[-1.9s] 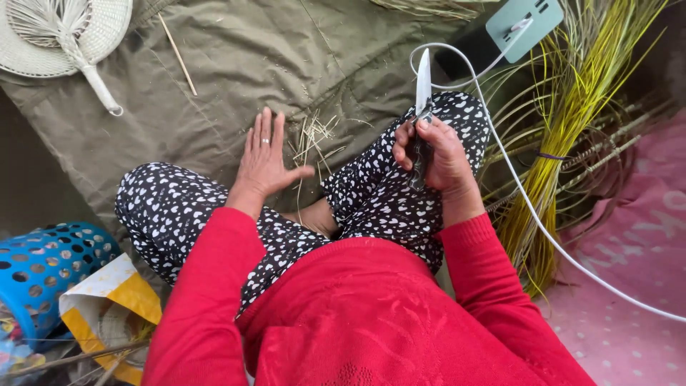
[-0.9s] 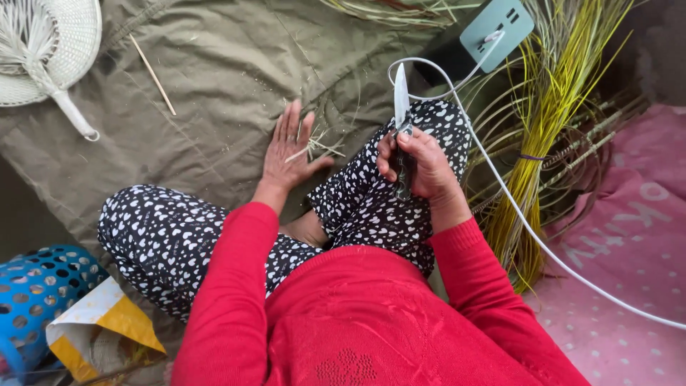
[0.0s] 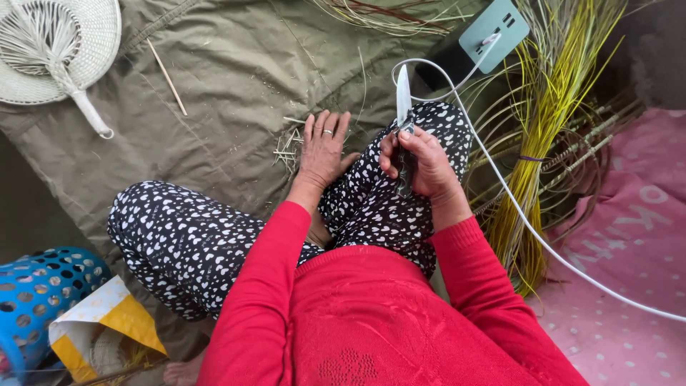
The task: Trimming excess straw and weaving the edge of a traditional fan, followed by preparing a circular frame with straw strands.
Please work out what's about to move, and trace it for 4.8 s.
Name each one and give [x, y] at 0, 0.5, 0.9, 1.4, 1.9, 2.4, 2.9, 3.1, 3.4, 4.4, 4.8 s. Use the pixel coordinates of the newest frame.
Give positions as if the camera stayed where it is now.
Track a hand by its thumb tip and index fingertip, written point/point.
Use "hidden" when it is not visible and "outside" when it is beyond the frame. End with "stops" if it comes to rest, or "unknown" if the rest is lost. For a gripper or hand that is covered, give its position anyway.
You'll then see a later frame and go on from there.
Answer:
knife with dark handle: [404, 127] [400, 125] [400, 126] [401, 127] [397, 119] [391, 118] [400, 107] [412, 113] [399, 118] [407, 114] [405, 113]
bunch of straw trimmings: [289, 146] [284, 142] [293, 141] [274, 135] [207, 130] [21, 367] hidden hidden hidden hidden hidden
small pinch of straw scraps: hidden hidden hidden hidden [281, 143] [281, 143] [281, 143] [281, 143] [281, 143] [295, 139] [300, 139]
left hand: [357, 152]/[345, 115] [316, 150]/[269, 125] [316, 147]/[293, 129] [294, 129]/[279, 143] [194, 115]/[208, 139] outside/[17, 365] [155, 339]/[156, 350] [54, 344]/[70, 341] [55, 225]/[30, 209] [317, 165]/[272, 131] [328, 132]/[301, 106]
right hand: [403, 133]/[398, 141] [399, 133]/[394, 143] [398, 134]/[393, 144] [400, 136]/[394, 144] [398, 126]/[392, 135] [390, 115]/[387, 119] [394, 96]/[394, 105] [405, 107]/[401, 114] [397, 118]/[394, 126] [408, 119]/[401, 128] [405, 121]/[397, 129]

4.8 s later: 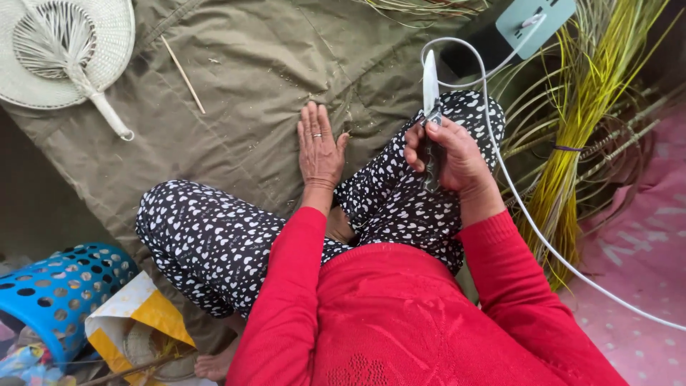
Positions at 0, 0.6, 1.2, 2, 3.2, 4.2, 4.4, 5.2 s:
knife with dark handle: [431, 116] [431, 118] [435, 116] [433, 118] [429, 116] [423, 123] [420, 133] [426, 135]
thin wooden pick: [182, 74] [182, 74] [182, 74] [182, 74] [182, 74] [182, 74] [182, 74] [86, 97]
small pinch of straw scraps: [319, 141] [325, 142] [321, 145] [316, 150] [276, 152] hidden hidden hidden
left hand: [348, 133]/[319, 107] [346, 159]/[308, 135] [350, 136]/[349, 133] [320, 170]/[319, 155] [270, 142]/[270, 136] [102, 350]/[89, 356] [68, 253]/[42, 249] [123, 109]/[119, 103]
right hand: [431, 124]/[422, 133] [431, 124]/[424, 133] [432, 124]/[428, 133] [430, 125]/[426, 133] [428, 121]/[424, 131] [421, 121]/[417, 128] [420, 131]/[415, 139] [426, 138]/[419, 142]

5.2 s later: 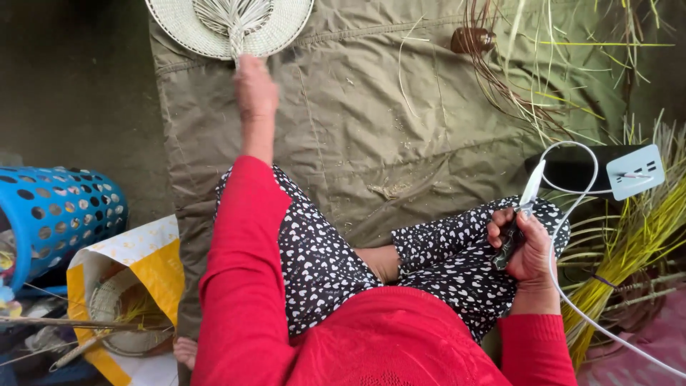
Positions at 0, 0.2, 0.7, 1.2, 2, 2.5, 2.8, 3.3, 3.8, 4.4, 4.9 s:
knife with dark handle: [522, 212] [522, 213] [519, 213] [519, 211] [392, 181] hidden hidden hidden hidden hidden [431, 223]
white woven straw fan: [230, 17] [230, 17] [223, 16] [223, 16] [366, 56] [399, 77] [407, 79] [417, 90] [418, 94] [420, 94] [397, 84]
thin wooden pick: [244, 56] [220, 48] [222, 47] [225, 47] [339, 148] [368, 176] [373, 176] [396, 178] [398, 182] [399, 181] [406, 180]
left hand: [259, 75]/[260, 69] [214, 73]/[216, 65] [206, 66]/[211, 60] [215, 63]/[214, 60] [378, 154]/[365, 153] [401, 184]/[383, 180] [398, 185]/[385, 182] [411, 191]/[393, 187] [411, 195]/[404, 205] [409, 193]/[402, 209] [395, 187]/[399, 183]
right hand: [521, 215]/[512, 216] [523, 215]/[512, 216] [519, 214]/[508, 218] [518, 212]/[508, 216] [392, 195]/[398, 201] [403, 172]/[404, 171] [405, 182]/[412, 184] [401, 174]/[407, 177] [405, 178]/[405, 183] [406, 178]/[403, 180] [377, 195]/[384, 186]

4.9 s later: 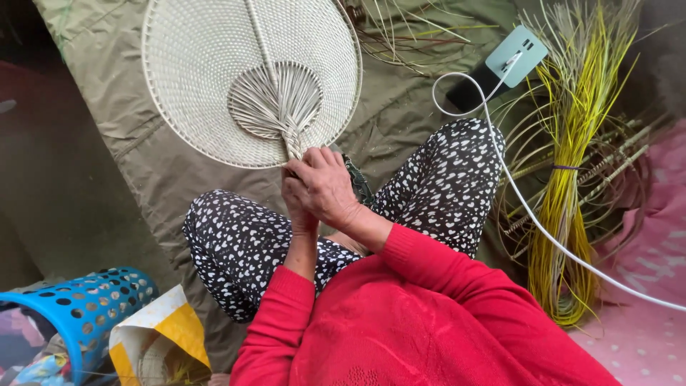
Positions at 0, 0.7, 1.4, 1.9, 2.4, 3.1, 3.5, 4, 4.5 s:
white woven straw fan: [257, 75] [257, 75] [244, 81] [241, 82] [252, 82] [253, 82] [253, 83] [258, 82] [130, 92]
thin wooden pick: [303, 154] [306, 149] [292, 145] [301, 147] [303, 146] [298, 145] [297, 143] [298, 142] [220, 145]
left hand: [309, 164]/[313, 159] [296, 165]/[305, 173] [296, 167]/[304, 179] [300, 166]/[307, 178] [303, 165]/[310, 182] [295, 165]/[306, 184] [292, 165]/[305, 185] [295, 162]/[305, 183] [203, 155]/[201, 155]
right hand: [285, 178]/[288, 168] [322, 157]/[318, 152] [314, 157]/[305, 148] [314, 158]/[302, 144] [314, 156]/[303, 144] [312, 156]/[307, 146] [316, 156]/[306, 149] [314, 154]/[305, 148] [359, 157]/[361, 143]

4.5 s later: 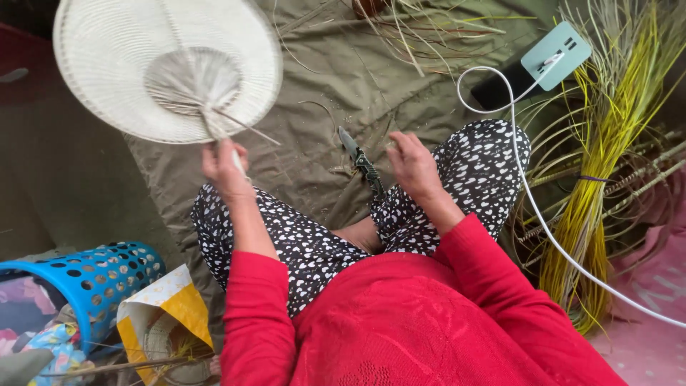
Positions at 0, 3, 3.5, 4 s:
white woven straw fan: [171, 64] [377, 80] stops
thin wooden pick: [247, 127] [293, 105] stops
tied bundle of yellow straw: [595, 172] [595, 172] [620, 197] outside
right hand: [384, 150]/[388, 136] [518, 257]/[523, 250] [597, 213]/[624, 208] outside

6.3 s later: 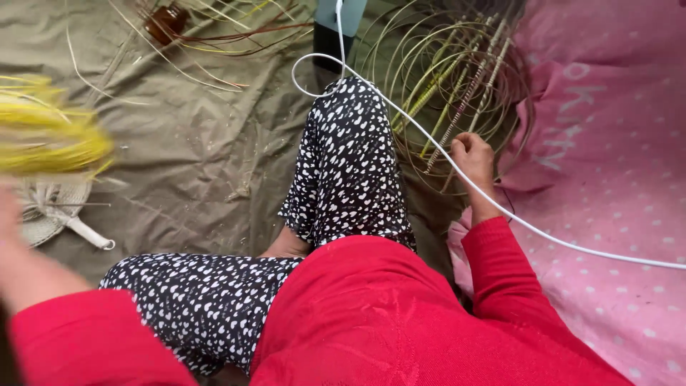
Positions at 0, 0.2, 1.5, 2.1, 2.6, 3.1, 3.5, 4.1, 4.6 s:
tied bundle of yellow straw: hidden [3, 170] [20, 168] stops
circular fan frame with central stick: [482, 91] [454, 89] [367, 173] [315, 191] [165, 192] [185, 185] [183, 187] [163, 206] [156, 210]
right hand: [452, 143]/[455, 140] [439, 135]/[449, 135] [362, 206]/[367, 203] [312, 231]/[311, 223] [205, 248]/[194, 228] [220, 213]/[212, 204] [222, 214]/[212, 205] [154, 132]/[162, 130] [81, 151]/[112, 153]

